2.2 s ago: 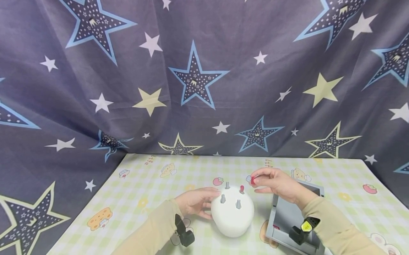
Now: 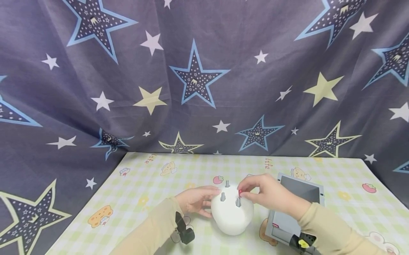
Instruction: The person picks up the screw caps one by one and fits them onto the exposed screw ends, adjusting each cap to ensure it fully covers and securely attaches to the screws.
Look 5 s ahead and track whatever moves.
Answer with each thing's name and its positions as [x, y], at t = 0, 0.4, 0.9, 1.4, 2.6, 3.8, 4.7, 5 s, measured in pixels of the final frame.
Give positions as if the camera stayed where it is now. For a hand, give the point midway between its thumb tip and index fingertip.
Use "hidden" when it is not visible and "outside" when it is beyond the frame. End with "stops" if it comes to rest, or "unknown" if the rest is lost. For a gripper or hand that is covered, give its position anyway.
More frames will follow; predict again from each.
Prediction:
right hand: [234, 193] [234, 194] [233, 196] [232, 197] [233, 201] [233, 195] [244, 195] [248, 191]

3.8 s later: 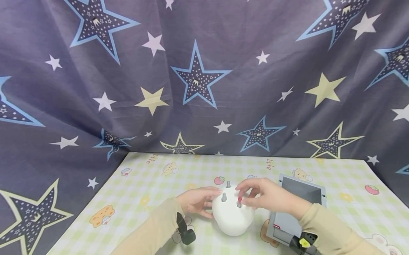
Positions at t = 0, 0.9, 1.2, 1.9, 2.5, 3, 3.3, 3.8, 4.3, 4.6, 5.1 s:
right hand: [234, 195] [245, 196] [249, 192] [255, 183] [264, 177] [273, 189] [276, 192] [273, 207] [271, 212] [272, 213] [271, 218]

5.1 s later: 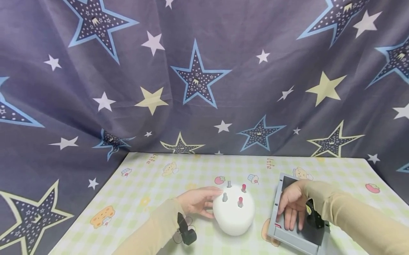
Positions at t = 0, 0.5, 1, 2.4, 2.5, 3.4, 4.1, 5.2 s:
red screw cap: [278, 226] [278, 226] hidden [280, 226] [280, 225] [283, 215] [284, 201] [265, 186]
right hand: [272, 217] [273, 222] [274, 226] [274, 224] [274, 223] [274, 213] [276, 201] [258, 184]

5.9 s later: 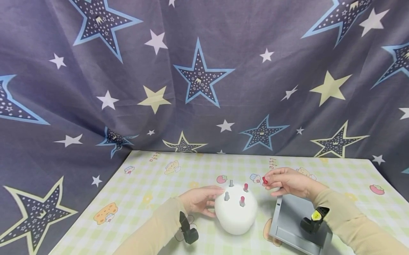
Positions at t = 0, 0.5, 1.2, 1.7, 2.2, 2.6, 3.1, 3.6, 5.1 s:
red screw cap: [265, 181] [265, 178] [265, 177] [265, 177] [266, 177] [262, 176] [259, 169] [256, 167] [232, 176]
right hand: [260, 178] [259, 176] [260, 174] [260, 174] [259, 175] [257, 174] [253, 167] [249, 166] [227, 175]

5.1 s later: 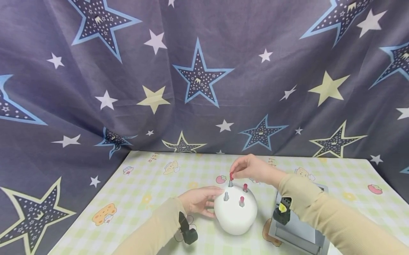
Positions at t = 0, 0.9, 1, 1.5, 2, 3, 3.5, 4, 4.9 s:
right hand: [227, 175] [226, 178] [226, 178] [225, 182] [225, 182] [225, 181] [227, 178] [235, 177] [247, 176]

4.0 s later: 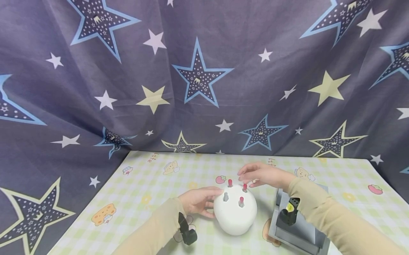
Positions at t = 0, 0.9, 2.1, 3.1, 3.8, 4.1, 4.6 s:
right hand: [234, 177] [247, 176] [276, 183] [277, 209] [273, 217] [273, 218] [272, 222]

